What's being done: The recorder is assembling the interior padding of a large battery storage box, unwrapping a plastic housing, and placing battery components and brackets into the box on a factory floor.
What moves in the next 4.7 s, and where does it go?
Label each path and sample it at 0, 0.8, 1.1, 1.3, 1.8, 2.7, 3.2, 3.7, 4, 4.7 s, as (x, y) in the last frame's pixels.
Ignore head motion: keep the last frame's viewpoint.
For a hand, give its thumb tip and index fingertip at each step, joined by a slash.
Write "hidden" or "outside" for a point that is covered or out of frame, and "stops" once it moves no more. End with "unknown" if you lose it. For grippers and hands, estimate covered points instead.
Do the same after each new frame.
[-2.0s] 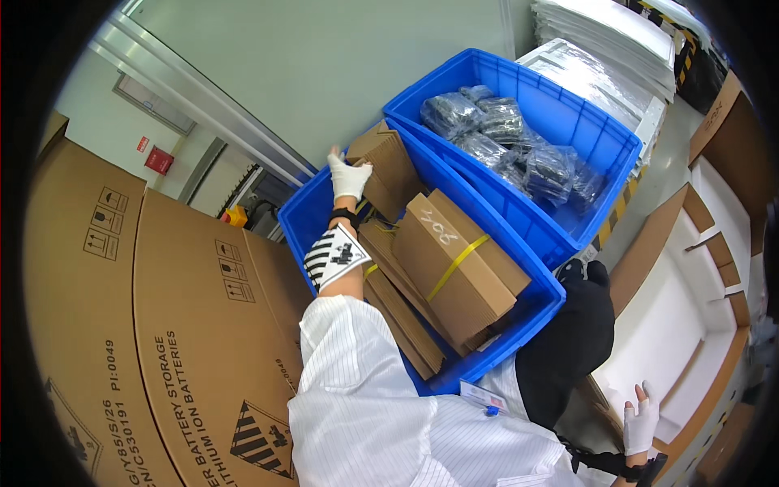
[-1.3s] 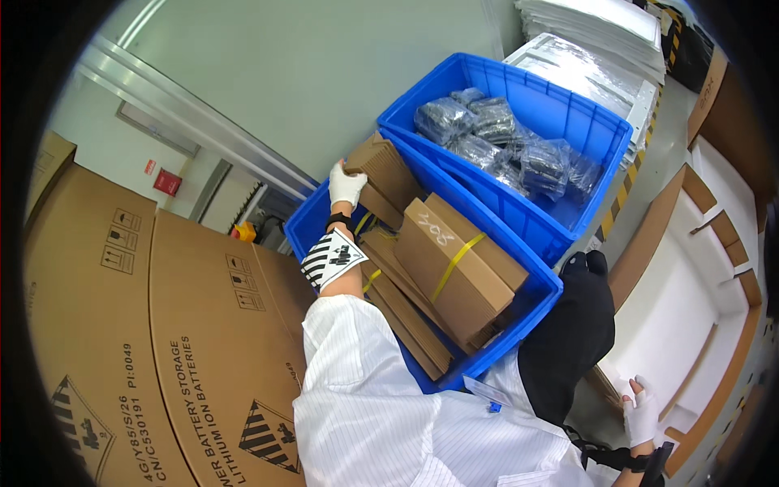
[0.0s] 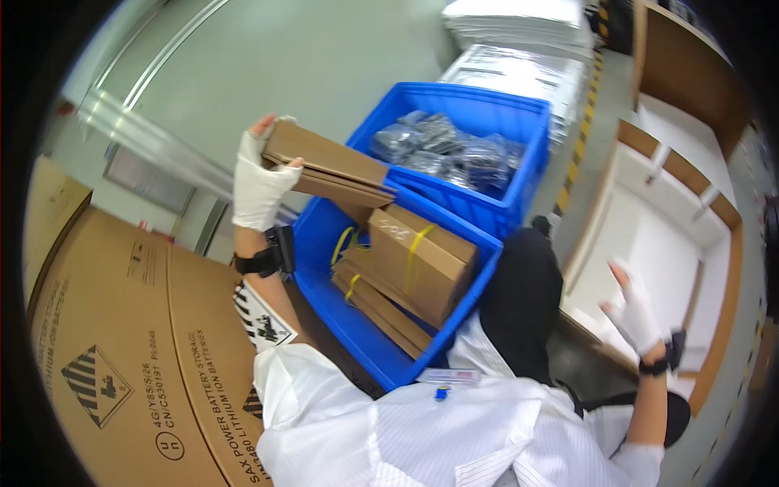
brown cardboard corner protector: (329, 158) (689, 301) (691, 303) (687, 307) (678, 311) (698, 400) hidden hidden hidden hidden
brown cardboard corner protector: (329, 174) (666, 301) (673, 304) (669, 310) (658, 313) (658, 323) (658, 323) (658, 323) (658, 323) (685, 334)
brown cardboard corner protector: (329, 181) (675, 306) (681, 307) (675, 311) (664, 312) (669, 354) stops
brown cardboard corner protector: (329, 178) (679, 306) (685, 307) (679, 310) (669, 312) (676, 337) stops
open foam-lined cardboard box: (651, 262) (651, 262) (651, 262) (651, 262) (651, 262) (651, 262) (657, 276) (651, 279) (665, 306) (673, 303)
left hand: (304, 159)/(277, 118) (697, 239)/(700, 227) (694, 241)/(695, 231) (694, 249)/(694, 239) (687, 260)/(686, 250) (653, 390)/(659, 395) (632, 263)/(639, 265) (570, 238)/(567, 238) (592, 331)/(598, 321) (620, 358)/(616, 343)
right hand: (605, 308)/(613, 263) (680, 352)/(694, 336) (691, 346)/(702, 335) (687, 348)/(692, 345) (666, 347)/(672, 348) (715, 396)/(715, 395) (693, 380)/(705, 369) (690, 398)/(679, 391) (696, 409)/(687, 412) (697, 360)/(705, 356)

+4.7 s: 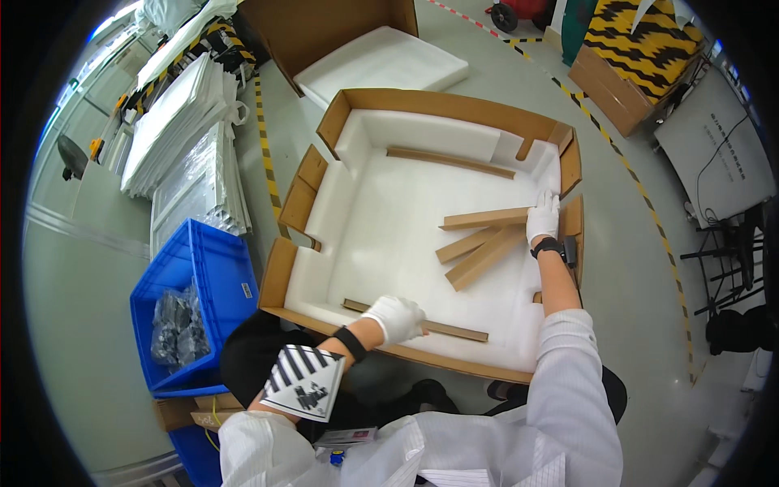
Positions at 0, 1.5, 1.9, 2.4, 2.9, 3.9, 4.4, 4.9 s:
brown cardboard corner protector: (484, 258) (484, 258) (484, 258) (484, 258) (484, 258) (520, 236) (544, 407) (511, 404)
open foam-lined cardboard box: (428, 231) (419, 249) (409, 237) (477, 232) (465, 243) (452, 265) (465, 302) (465, 302)
left hand: (427, 336)/(414, 325) (284, 269)/(262, 252) (286, 287)/(282, 279) (367, 249)/(371, 238) (387, 329)/(379, 314) (453, 377)/(452, 366) (470, 371)/(469, 364) (472, 364)/(472, 357)
right hand: (533, 210)/(536, 198) (500, 383)/(512, 344) (518, 357)/(524, 326) (555, 286)/(550, 292) (579, 271)/(585, 263) (545, 243)/(539, 240) (576, 392)/(575, 398) (528, 406)/(533, 408)

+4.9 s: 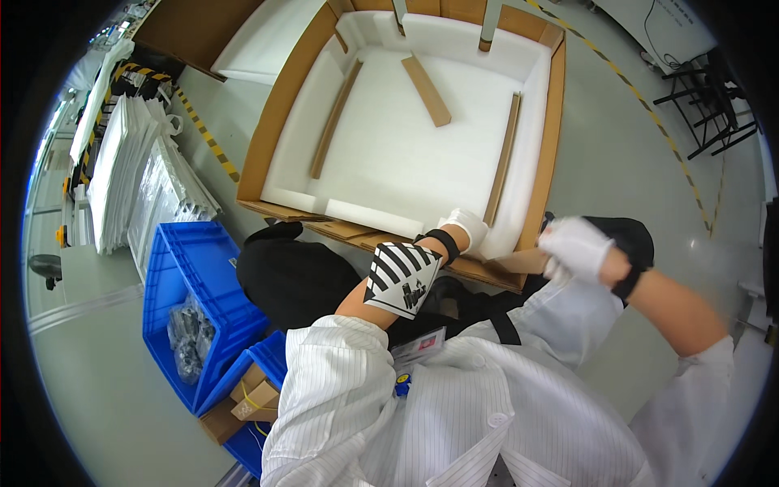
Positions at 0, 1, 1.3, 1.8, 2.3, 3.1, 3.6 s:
brown cardboard corner protector: (426, 91) (426, 91) (426, 91) (385, 105) (401, 142) (436, 300) hidden
open foam-lined cardboard box: (411, 140) (398, 106) (400, 121) (420, 144) stops
left hand: (473, 242)/(471, 236) (376, 237)/(364, 229) (418, 229)/(421, 200) (387, 247)/(383, 225) (403, 268)/(407, 257) (414, 249)/(415, 241) (388, 219)/(379, 203)
right hand: (542, 254)/(550, 258) (542, 210)/(544, 182) (536, 64)/(546, 48) (427, 112)/(428, 103) (438, 140)/(436, 142) (435, 322)/(453, 286) (400, 306)/(389, 267)

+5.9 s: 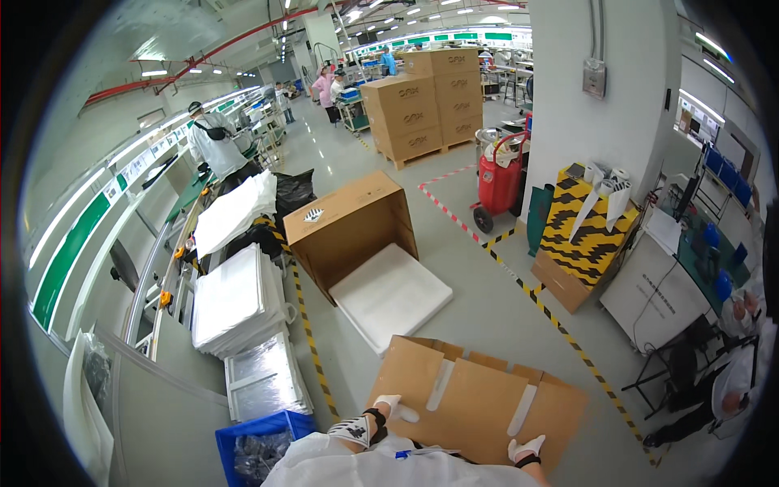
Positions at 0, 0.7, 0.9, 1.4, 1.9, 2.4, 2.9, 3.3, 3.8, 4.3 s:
open foam-lined cardboard box: (477, 402) (519, 308) (523, 281) (489, 201) (433, 155) (399, 153) (374, 152) (373, 173) (360, 175) (360, 175)
left hand: (398, 403)/(393, 396) (477, 284)/(478, 288) (485, 250)/(486, 252) (446, 178)/(448, 176) (400, 133)/(404, 133) (366, 145)/(370, 146) (347, 154)/(351, 153) (376, 177)/(380, 176) (399, 175)/(401, 178) (459, 196)/(460, 198)
right hand: (545, 438)/(528, 437) (576, 381)/(565, 377) (570, 359)/(560, 357) (533, 247)/(524, 250) (475, 180)/(471, 183) (435, 141)/(433, 149) (402, 132)/(401, 140) (408, 164)/(406, 172) (394, 168)/(396, 177) (414, 197)/(414, 199)

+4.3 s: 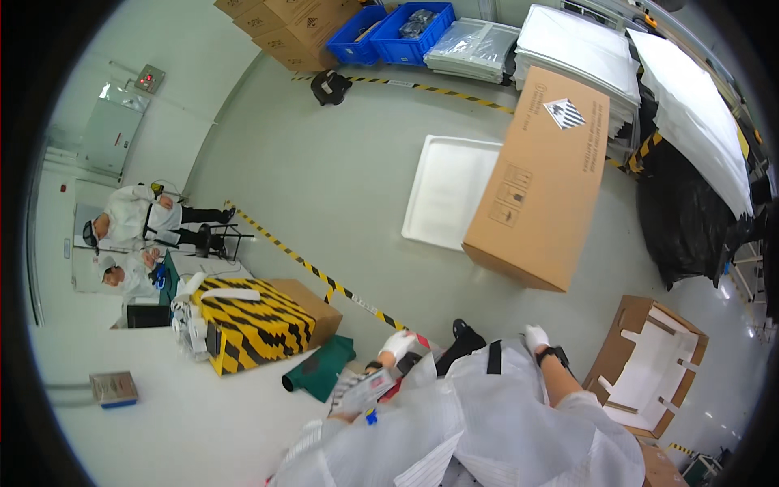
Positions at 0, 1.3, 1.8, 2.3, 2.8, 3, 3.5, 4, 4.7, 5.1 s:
white molded foam lid: (453, 192) (418, 157) (460, 39) (561, 51) (564, 146) (565, 140) (578, 140) stops
plastic-wrapped metal bracket frame: (472, 49) (472, 49) (472, 49) (472, 49) (472, 49) (472, 49) (472, 49) (481, 46) outside outside
left hand: (417, 337)/(419, 339) (404, 310)/(390, 308) (355, 126)/(371, 139) (458, 23)/(468, 19) (519, 64)/(537, 64) (491, 64)/(508, 65) (412, 61)/(411, 65) (384, 53)/(384, 58) (442, 5)/(445, 14) outside
right hand: (524, 333)/(524, 333) (419, 154)/(426, 155) (539, 53)/(532, 47) (580, 149)/(586, 158) (476, 178)/(482, 183) (471, 174)/(476, 180) (471, 103)/(471, 111) (501, 73)/(506, 80) outside outside

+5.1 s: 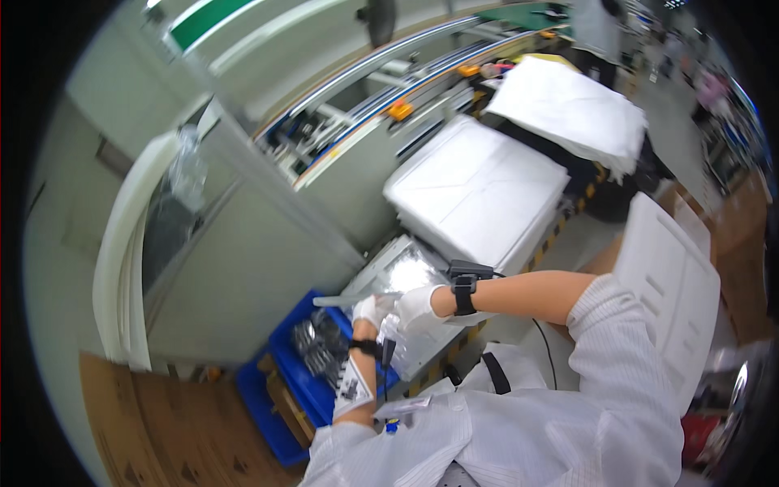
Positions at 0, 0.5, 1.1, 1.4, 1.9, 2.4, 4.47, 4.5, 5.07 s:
plastic-wrapped metal bracket frame: (389, 310) (516, 242) (746, 305) (663, 309) (661, 308) (656, 315) (660, 315) (658, 315) (654, 311)
left hand: (378, 294)/(381, 296) (527, 175)/(520, 170) (724, 281)/(727, 270) (631, 329)/(627, 341) (601, 282)/(590, 273) (587, 298)/(574, 303) (635, 239)/(629, 237) stops
right hand: (402, 327)/(404, 324) (621, 354)/(629, 338) (732, 354)/(731, 358) (648, 383)/(647, 385) (653, 248)/(655, 245) (635, 225)/(639, 232) (640, 262)/(644, 262) (635, 260)/(638, 261) (630, 287)/(631, 291)

